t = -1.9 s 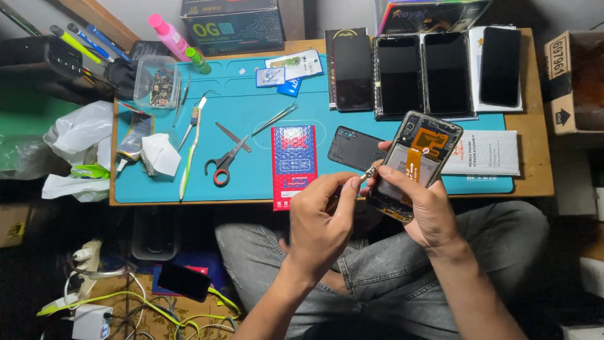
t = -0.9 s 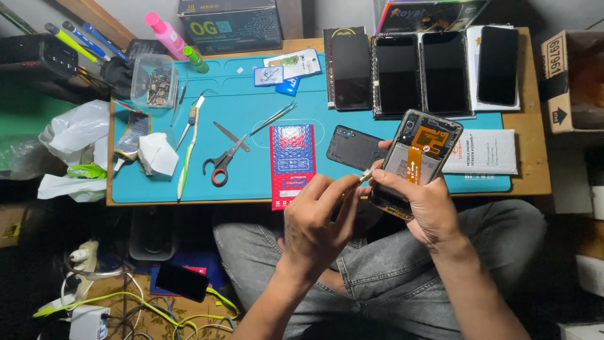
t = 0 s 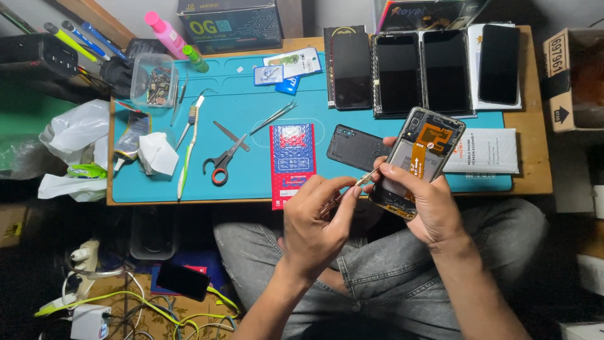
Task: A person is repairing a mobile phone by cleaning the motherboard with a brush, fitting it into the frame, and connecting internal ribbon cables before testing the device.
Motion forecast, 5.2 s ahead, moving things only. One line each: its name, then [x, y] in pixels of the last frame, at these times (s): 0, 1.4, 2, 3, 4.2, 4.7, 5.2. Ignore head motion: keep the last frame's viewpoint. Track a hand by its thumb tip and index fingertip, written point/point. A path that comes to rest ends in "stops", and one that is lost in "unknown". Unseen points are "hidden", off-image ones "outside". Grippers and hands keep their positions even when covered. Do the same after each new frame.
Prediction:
smartphone with its back cover removed: [418, 162] [412, 165] [413, 163] [398, 151] [381, 135] [372, 129] [368, 141]
small copper-coloured precision screwdriver: [347, 192] [352, 187] [351, 186] [359, 177] [363, 157] [350, 157] [343, 187]
left hand: [359, 189]/[359, 183] [356, 184]/[361, 181] [359, 181]/[364, 178] [367, 174]/[371, 167] [363, 155]/[374, 160] [359, 152]/[364, 158] [366, 184]/[352, 158]
right hand: [384, 165]/[387, 139] [384, 162]/[389, 139] [382, 161]/[388, 138] [381, 142]/[370, 143] [364, 141]/[367, 156] [364, 143]/[363, 150] [367, 155]/[361, 164]

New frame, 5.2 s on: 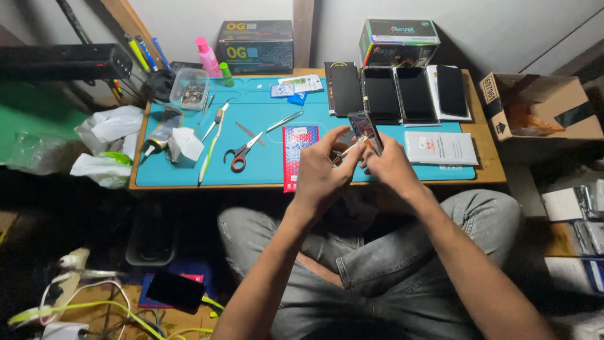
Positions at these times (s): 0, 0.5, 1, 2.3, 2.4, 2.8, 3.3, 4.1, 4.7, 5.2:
smartphone with its back cover removed: [365, 138] [380, 137] [370, 155] [371, 146] stops
small copper-coloured precision screwdriver: [344, 153] [337, 153] [330, 156] [341, 137] [342, 135] [342, 136] [347, 135] [345, 139] stops
left hand: [361, 149]/[352, 132] [338, 144]/[351, 150] [329, 153]/[337, 149] [352, 141]/[354, 137] [359, 145]/[355, 136] [367, 149]/[353, 139] [375, 164]/[359, 132] [353, 144]/[356, 138] stops
right hand: [364, 149]/[360, 156] [367, 128]/[361, 143] [397, 122]/[352, 140] [393, 138]/[376, 123] [391, 137]/[372, 124] [389, 141]/[362, 139] [394, 138]/[368, 135] [392, 141]/[367, 136] stops

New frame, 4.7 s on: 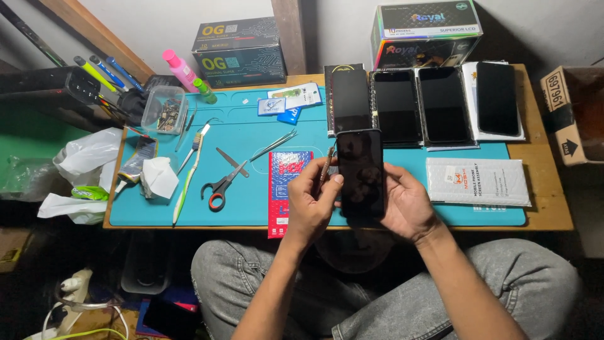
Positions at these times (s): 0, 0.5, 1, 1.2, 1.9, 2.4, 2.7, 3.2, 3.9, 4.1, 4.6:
small copper-coloured precision screwdriver: [326, 171] [325, 172] [325, 172] [325, 171] [326, 171] [324, 170] [307, 165] [282, 184] stops
left hand: [339, 177]/[342, 164] [340, 178]/[341, 164] [342, 179]/[341, 164] [343, 179]/[341, 164] [342, 179]/[342, 164] [340, 178]/[340, 163] [310, 167]/[316, 153] [289, 183]/[286, 174] [384, 180]/[365, 136] [388, 180]/[374, 137] [343, 171]/[334, 141]
right hand: [391, 165]/[361, 161] [390, 166]/[362, 162] [390, 166]/[360, 162] [390, 167]/[360, 162] [390, 168]/[361, 163] [392, 166]/[361, 160] [387, 161]/[351, 160] [389, 160]/[351, 157] [391, 169]/[363, 168] [391, 174]/[367, 175] [389, 164]/[360, 160]

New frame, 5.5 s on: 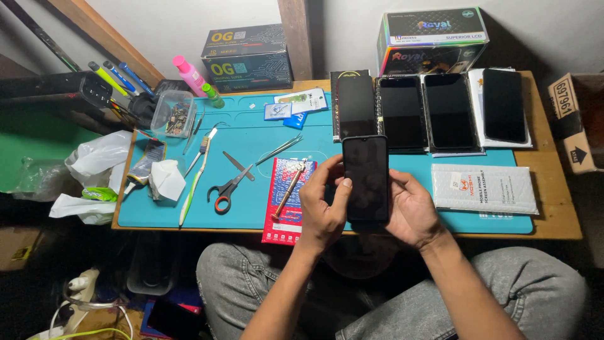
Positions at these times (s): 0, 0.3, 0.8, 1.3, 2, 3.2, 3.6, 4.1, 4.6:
left hand: [347, 180]/[347, 157] [347, 181]/[346, 158] [347, 181]/[346, 157] [347, 181]/[345, 157] [365, 189]/[360, 157] [355, 186]/[334, 145] [362, 188]/[337, 145] [357, 194]/[345, 156] [359, 197]/[350, 161]

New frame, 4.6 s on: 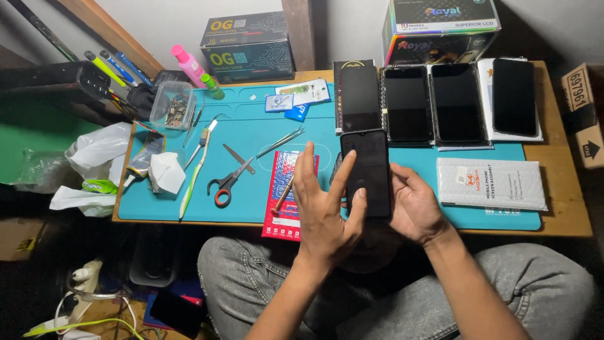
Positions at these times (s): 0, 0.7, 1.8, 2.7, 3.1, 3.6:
left hand: [364, 190]/[355, 153] [354, 207]/[347, 173] [352, 204]/[340, 163] [354, 203]/[343, 163] [361, 207]/[342, 160] [359, 203]/[344, 162]

